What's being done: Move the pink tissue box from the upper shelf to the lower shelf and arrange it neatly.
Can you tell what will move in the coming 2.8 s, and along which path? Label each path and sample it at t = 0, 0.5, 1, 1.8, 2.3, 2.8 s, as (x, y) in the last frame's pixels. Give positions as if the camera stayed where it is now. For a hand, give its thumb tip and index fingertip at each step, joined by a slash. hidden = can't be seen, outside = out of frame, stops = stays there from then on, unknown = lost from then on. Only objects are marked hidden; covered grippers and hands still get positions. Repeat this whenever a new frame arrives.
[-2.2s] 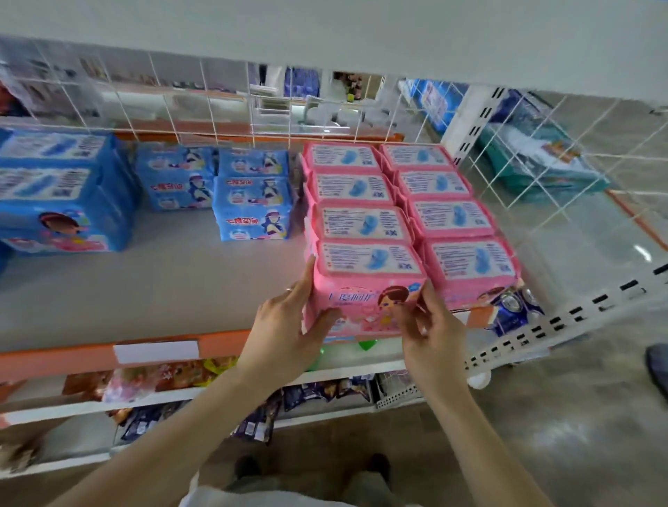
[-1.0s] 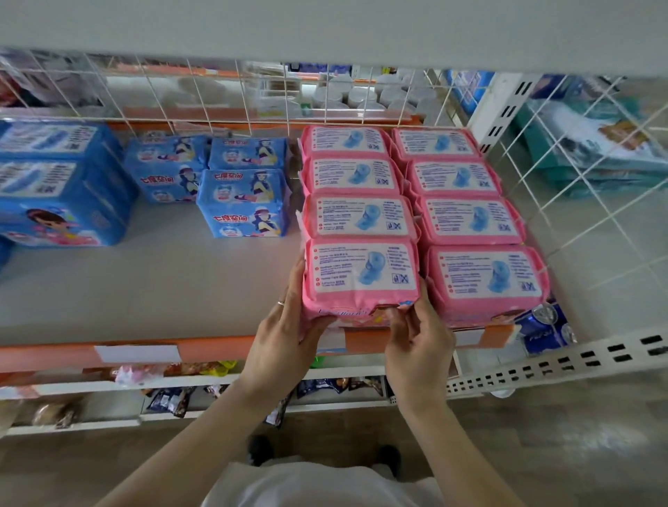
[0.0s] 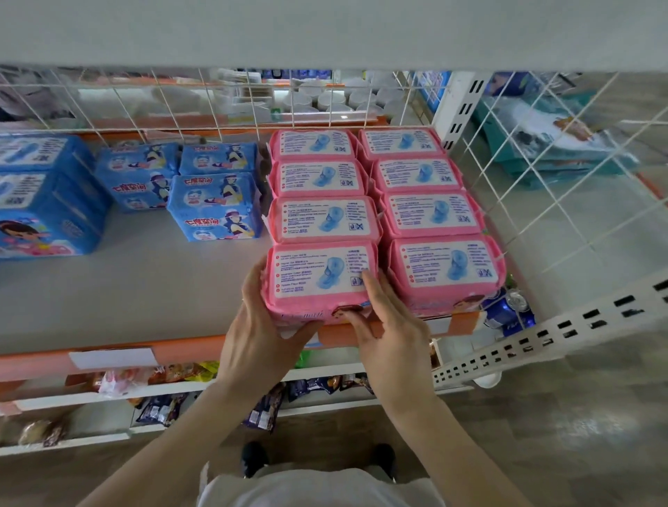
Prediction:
pink tissue pack: (320, 280) (329, 278) (329, 282) (330, 279) (332, 287) (328, 293)
left hand: (326, 326)/(271, 260) (365, 318)/(343, 261) (358, 313)/(332, 261) (362, 311)/(334, 262) (348, 306)/(289, 230) (330, 348)/(315, 233)
right hand: (346, 317)/(370, 270) (411, 311)/(442, 262) (409, 316)/(441, 258) (409, 306)/(435, 245) (415, 298)/(451, 222) (376, 334)/(406, 216)

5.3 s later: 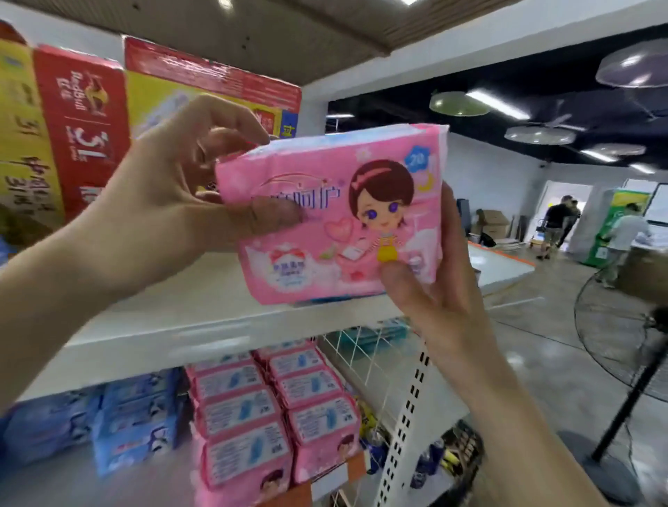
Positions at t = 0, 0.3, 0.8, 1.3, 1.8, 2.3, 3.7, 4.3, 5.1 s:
pink tissue pack: (336, 214) (317, 298) outside outside outside outside (333, 459) (269, 430) (277, 375)
left hand: (278, 232)/(267, 135) (219, 362)/(194, 279) outside outside outside outside outside/(292, 474) (240, 476)/(232, 438) (258, 391)/(254, 375)
right hand: (375, 268)/(421, 181) (369, 355)/(373, 290) outside outside outside outside (370, 470)/(356, 427) (300, 441)/(298, 411) (302, 377)/(298, 365)

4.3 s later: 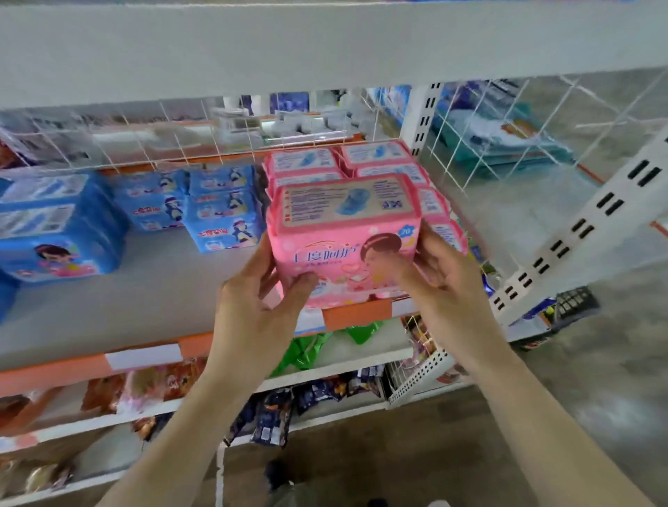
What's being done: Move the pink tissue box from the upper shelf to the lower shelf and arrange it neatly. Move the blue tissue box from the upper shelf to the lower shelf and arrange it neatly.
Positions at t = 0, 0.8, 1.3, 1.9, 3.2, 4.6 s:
pink tissue pack: (347, 237) (357, 174) (395, 141) (388, 128) stops
left hand: (310, 280)/(301, 239) (338, 196)/(335, 176) (369, 155)/(359, 142) (367, 143)/(353, 136) (373, 165)/(349, 139) (203, 392)/(175, 273)
right hand: (388, 258)/(388, 224) (399, 183)/(395, 165) (408, 160)/(409, 145) (399, 137)/(403, 129) (402, 150)/(414, 130) (230, 397)/(272, 231)

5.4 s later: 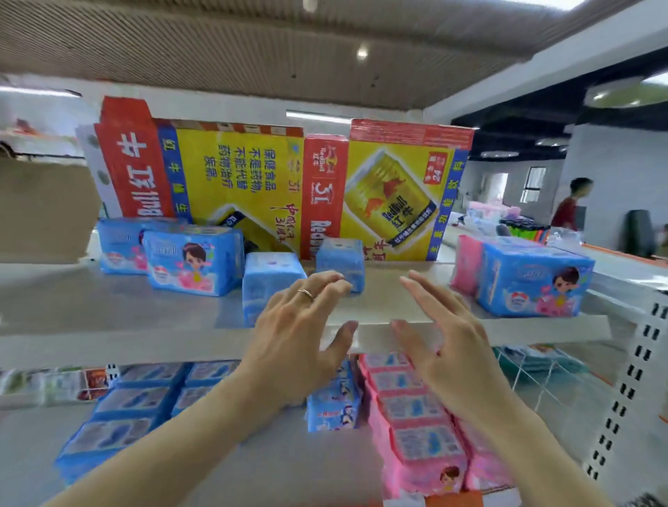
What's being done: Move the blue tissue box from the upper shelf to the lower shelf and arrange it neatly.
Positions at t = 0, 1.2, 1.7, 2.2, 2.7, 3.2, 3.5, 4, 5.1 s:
blue tissue pack: (535, 279) (526, 283) (529, 278) (524, 282) (555, 349) (524, 413) (528, 460) (523, 449) (530, 486)
left hand: (352, 324)/(345, 290) (457, 278)/(446, 257) (479, 307)/(467, 267) (524, 322)/(482, 246) (508, 361)/(479, 300) (488, 401)/(463, 376) (461, 464)/(480, 446) outside/(491, 470) outside
right hand: (392, 319)/(401, 275) (489, 278)/(575, 235) (502, 282)/(590, 233) (506, 291)/(614, 229) (628, 372)/(650, 324) (660, 499)/(626, 425) outside/(605, 491) outside outside

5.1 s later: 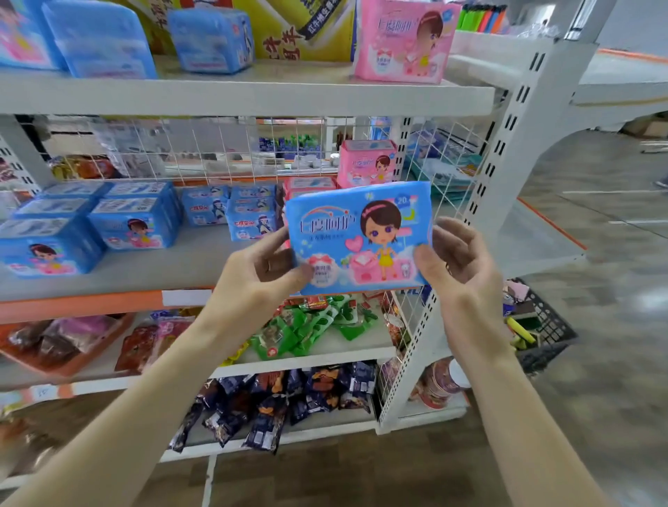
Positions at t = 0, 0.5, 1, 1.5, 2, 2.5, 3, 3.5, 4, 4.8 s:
blue tissue pack: (360, 237) (372, 275) (324, 298) (217, 264) (82, 262) (105, 250) (123, 245) (119, 239) (109, 236) (107, 236)
left hand: (312, 269)/(312, 231) (336, 307)/(323, 270) (294, 315)/(284, 295) (184, 284)/(187, 274) (47, 276)/(52, 261) (78, 278)/(78, 259) (96, 269)/(87, 250) (91, 258)/(83, 274) (21, 272)/outside (39, 269)/(26, 236)
right hand: (418, 250)/(428, 230) (424, 294)/(428, 265) (370, 297)/(372, 285) (261, 260)/(267, 253) (144, 264)/(142, 255) (131, 268)/(147, 250) (142, 257)/(153, 242) (141, 251)/(154, 240) (111, 250)/(169, 214) (102, 252)/(153, 213)

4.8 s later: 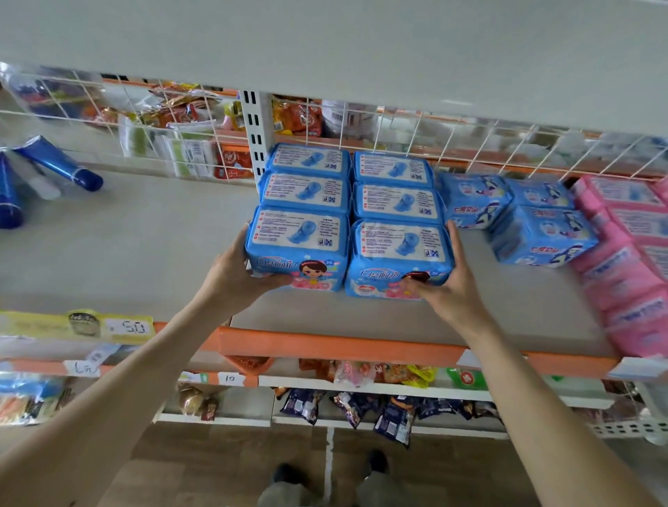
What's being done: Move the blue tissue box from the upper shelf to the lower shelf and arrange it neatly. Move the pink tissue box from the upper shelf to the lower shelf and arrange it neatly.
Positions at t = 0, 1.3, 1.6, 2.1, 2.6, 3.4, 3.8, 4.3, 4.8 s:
left hand: (287, 278)/(269, 228) (310, 290)/(270, 233) (506, 389)/(466, 294) outside unknown
right hand: (395, 283)/(441, 221) (445, 288)/(504, 231) (615, 385)/(648, 294) outside unknown

